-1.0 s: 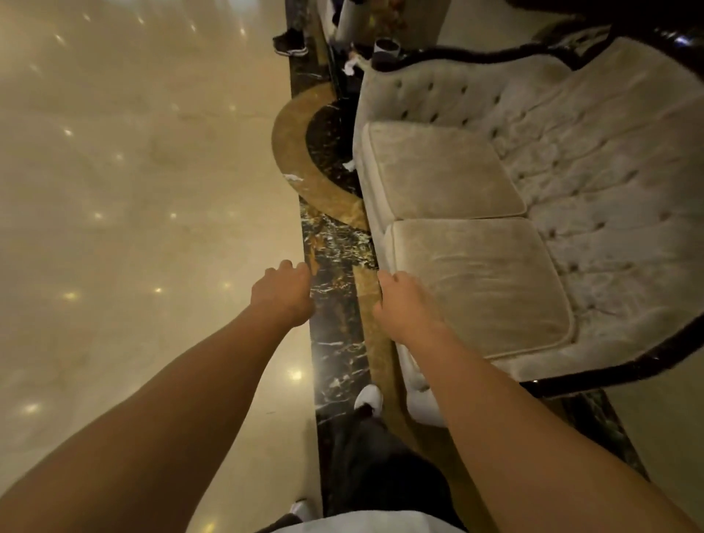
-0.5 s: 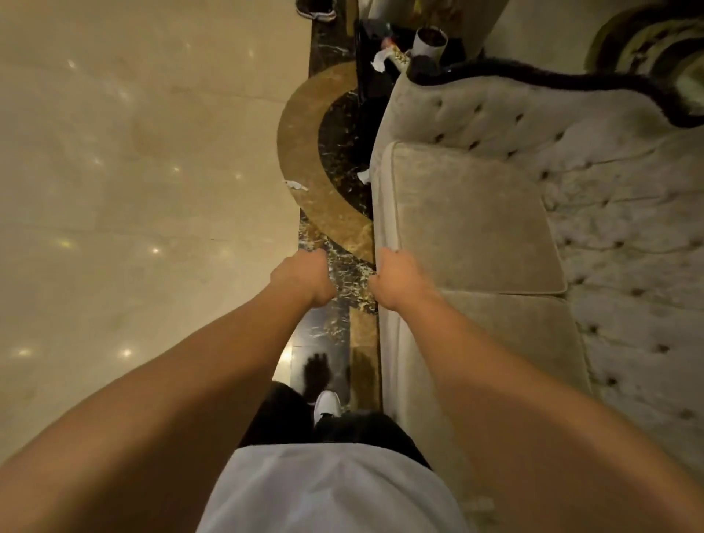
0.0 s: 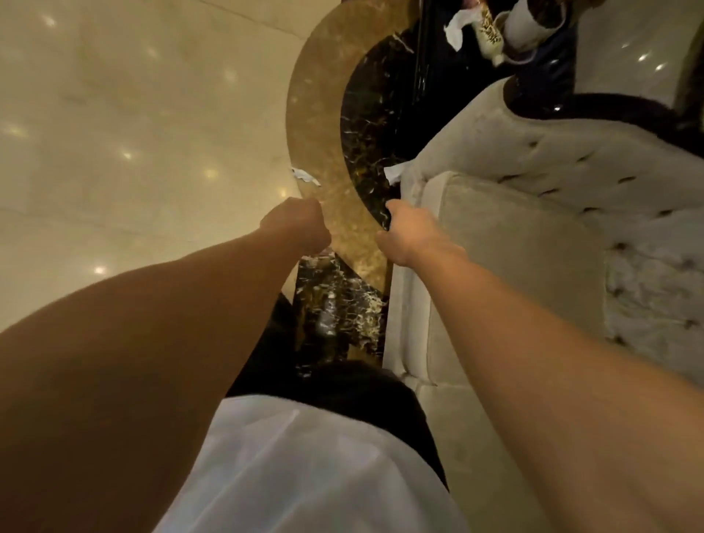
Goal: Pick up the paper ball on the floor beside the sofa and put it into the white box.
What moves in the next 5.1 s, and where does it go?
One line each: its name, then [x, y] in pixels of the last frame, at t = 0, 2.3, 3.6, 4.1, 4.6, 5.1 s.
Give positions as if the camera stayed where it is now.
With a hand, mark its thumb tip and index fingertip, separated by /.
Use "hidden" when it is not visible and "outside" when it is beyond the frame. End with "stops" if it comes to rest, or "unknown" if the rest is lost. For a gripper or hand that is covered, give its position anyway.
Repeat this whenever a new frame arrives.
small twisted white paper scrap: [305, 176] [338, 159] [533, 179] outside outside outside
crumpled white tissue: [396, 171] [386, 159] [599, 216] outside outside outside
left hand: [319, 234]/[313, 226] [347, 171]/[346, 166] [519, 179]/[545, 173] outside outside outside
right hand: [385, 230]/[388, 208] [383, 168]/[386, 172] [639, 192]/[631, 182] outside outside outside

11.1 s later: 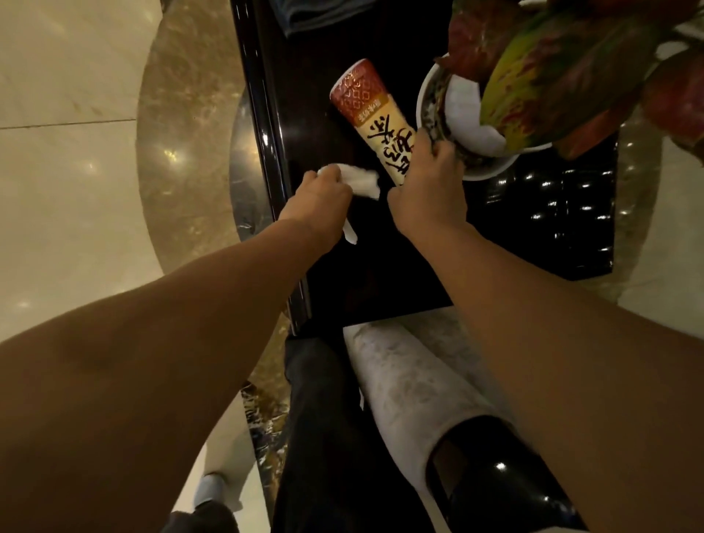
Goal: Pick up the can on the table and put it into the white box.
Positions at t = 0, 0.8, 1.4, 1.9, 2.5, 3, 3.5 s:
crumpled white tissue: [354, 189] outside hidden outside outside outside outside
red and yellow drink bottle: [380, 126] outside hidden outside outside outside outside
left hand: [332, 220]/[340, 197] outside unknown
right hand: [397, 188]/[424, 125] outside unknown

